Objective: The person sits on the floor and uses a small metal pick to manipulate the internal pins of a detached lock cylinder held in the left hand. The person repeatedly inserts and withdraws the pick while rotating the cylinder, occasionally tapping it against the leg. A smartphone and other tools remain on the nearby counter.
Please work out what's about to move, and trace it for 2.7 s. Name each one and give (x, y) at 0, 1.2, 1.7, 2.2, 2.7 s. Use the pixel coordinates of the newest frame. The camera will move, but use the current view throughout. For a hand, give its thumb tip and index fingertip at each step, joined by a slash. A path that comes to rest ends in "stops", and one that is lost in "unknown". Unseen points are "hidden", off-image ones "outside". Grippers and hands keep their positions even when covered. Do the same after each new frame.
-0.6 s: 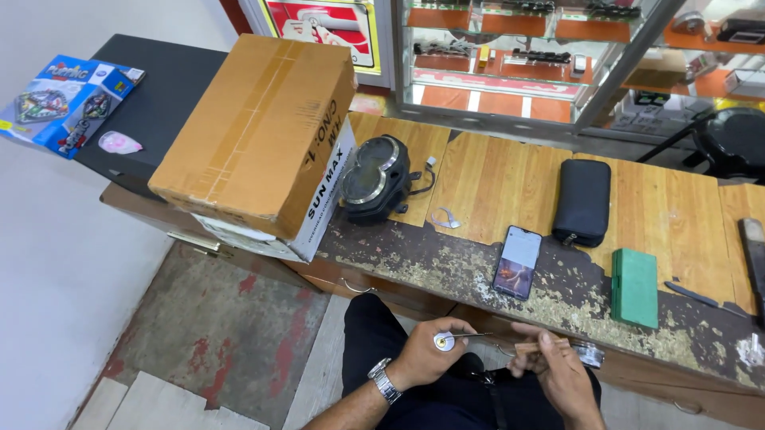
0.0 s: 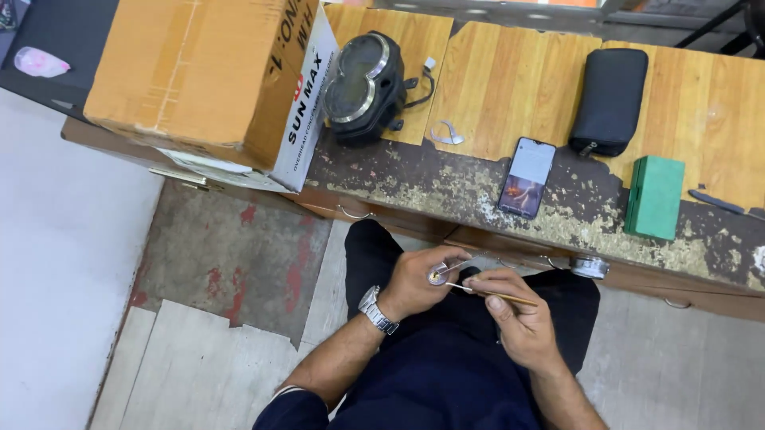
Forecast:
metal lock cylinder with tension wrench: (438, 276) (434, 292) (434, 293) (438, 290) (437, 288)
lock pick with yellow-brown handle: (496, 295) (471, 351) (476, 357) (470, 347) (459, 342)
left hand: (460, 266)/(468, 256) (453, 272)/(463, 270) (461, 278)/(463, 272) (461, 271)/(467, 268) (453, 266)/(462, 263)
right hand: (489, 297)/(471, 284) (447, 340)/(439, 330) (451, 339)/(442, 329) (449, 327)/(441, 317) (444, 322)/(433, 311)

